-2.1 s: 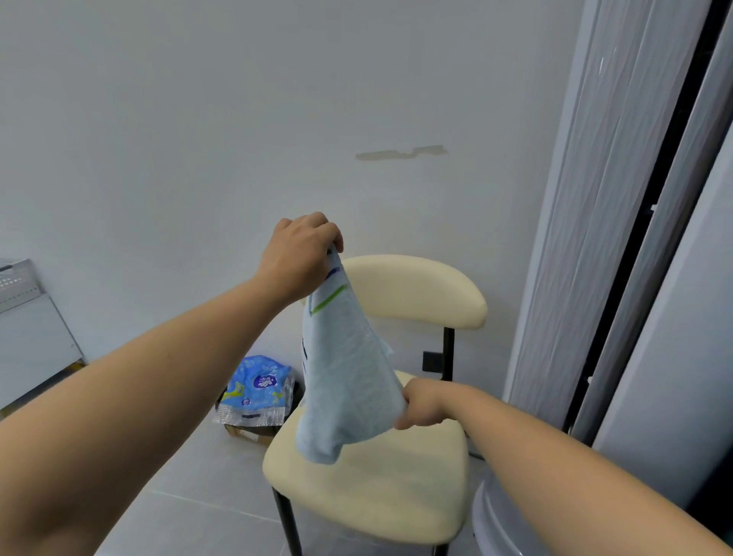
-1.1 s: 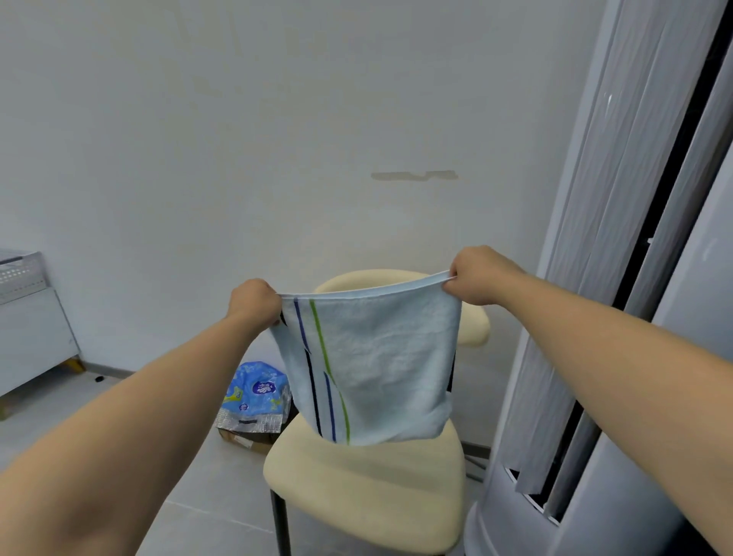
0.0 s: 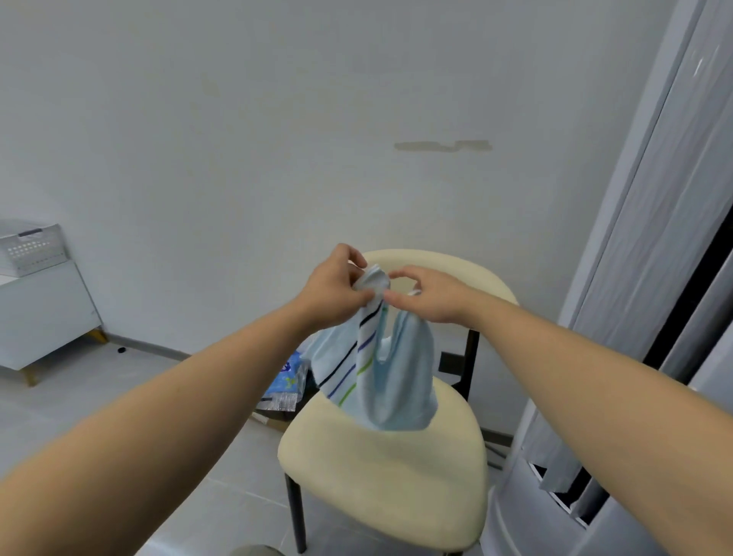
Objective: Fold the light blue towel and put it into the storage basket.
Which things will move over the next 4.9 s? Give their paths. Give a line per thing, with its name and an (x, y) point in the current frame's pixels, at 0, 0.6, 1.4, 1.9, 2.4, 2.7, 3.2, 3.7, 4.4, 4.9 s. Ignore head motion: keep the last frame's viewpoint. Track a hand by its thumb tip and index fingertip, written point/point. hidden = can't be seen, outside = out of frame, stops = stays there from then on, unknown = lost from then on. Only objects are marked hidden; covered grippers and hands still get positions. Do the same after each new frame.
light blue striped towel: (378, 361) (406, 343) (415, 338) (420, 337) (392, 388) (419, 409) (423, 363) (437, 369) (456, 367) (442, 359)
left hand: (371, 291)/(361, 269) (368, 343)/(378, 331) (349, 345)/(337, 344) (345, 284)/(340, 277) (398, 277)/(382, 261) (406, 303)/(388, 279) (381, 381)/(387, 363) (373, 407)/(363, 410) (367, 387)/(372, 382) (372, 365)/(371, 349)
right hand: (383, 292)/(387, 275) (430, 243)/(439, 258) (483, 243)/(491, 261) (494, 236)/(497, 240) (397, 318)/(397, 310) (401, 329)/(398, 320) (422, 295)/(429, 299) (477, 289)/(485, 298) (507, 286)/(513, 291) (465, 283)/(471, 290)

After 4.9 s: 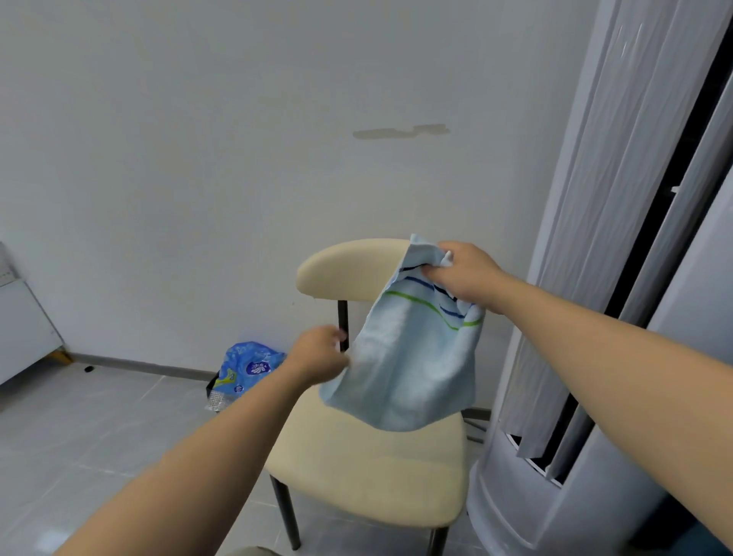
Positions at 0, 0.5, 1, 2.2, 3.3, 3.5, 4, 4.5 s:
light blue striped towel: (410, 344) (410, 358) (396, 354) (380, 312) (384, 443) (385, 428) (384, 427) (384, 422)
left hand: (343, 357)/(342, 341) (392, 274)/(391, 262) (312, 286)/(304, 290) (293, 298)/(298, 291) (313, 416)/(314, 419) (322, 393)/(319, 400) (324, 392)/(320, 399) (325, 384)/(320, 390)
right hand: (427, 267)/(433, 274) (400, 288)/(412, 286) (462, 278)/(463, 278) (470, 290)/(464, 289) (458, 422)/(453, 419) (446, 389)/(442, 391) (440, 392)/(443, 399) (436, 386)/(443, 390)

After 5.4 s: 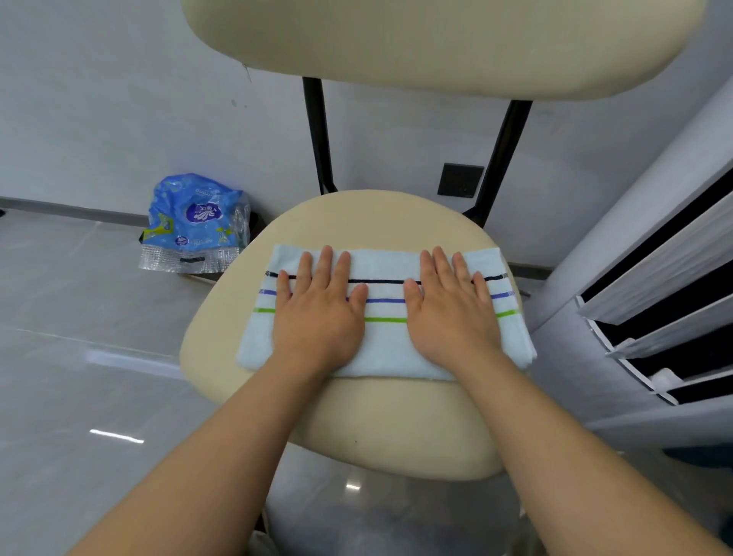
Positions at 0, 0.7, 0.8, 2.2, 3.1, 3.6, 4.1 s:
light blue striped towel: (386, 313) (386, 313) (386, 313) (429, 325) (364, 304) (350, 321) (364, 318)
left hand: (358, 285)/(342, 250) (379, 277)/(352, 238) (413, 286)/(392, 245) (444, 288)/(424, 259) (293, 301)/(300, 311) (301, 297)/(297, 306) (347, 286)/(350, 270)
right hand: (414, 280)/(430, 249) (490, 278)/(521, 274) (492, 286)/(525, 292) (499, 242)/(505, 262) (301, 308)/(315, 319) (359, 282)/(361, 256) (362, 315)/(379, 267)

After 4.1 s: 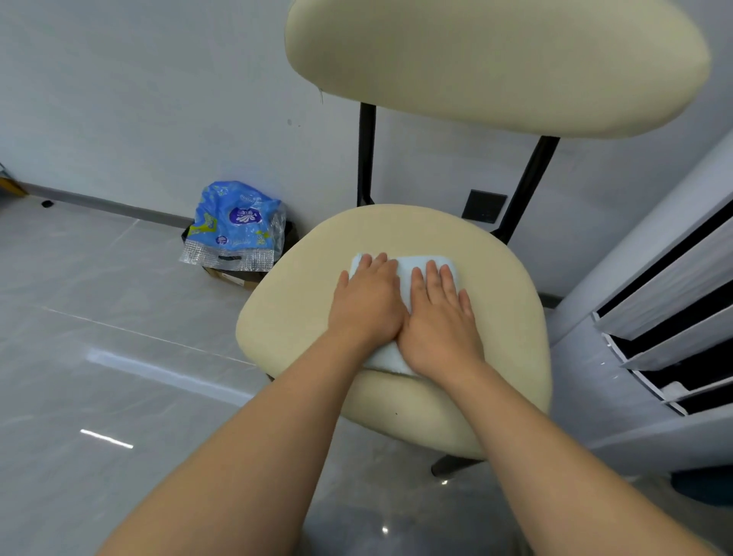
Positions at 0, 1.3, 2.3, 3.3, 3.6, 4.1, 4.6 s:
light blue striped towel: (404, 310) outside outside outside outside outside outside
right hand: (404, 305)/(420, 266) outside outside outside outside outside outside

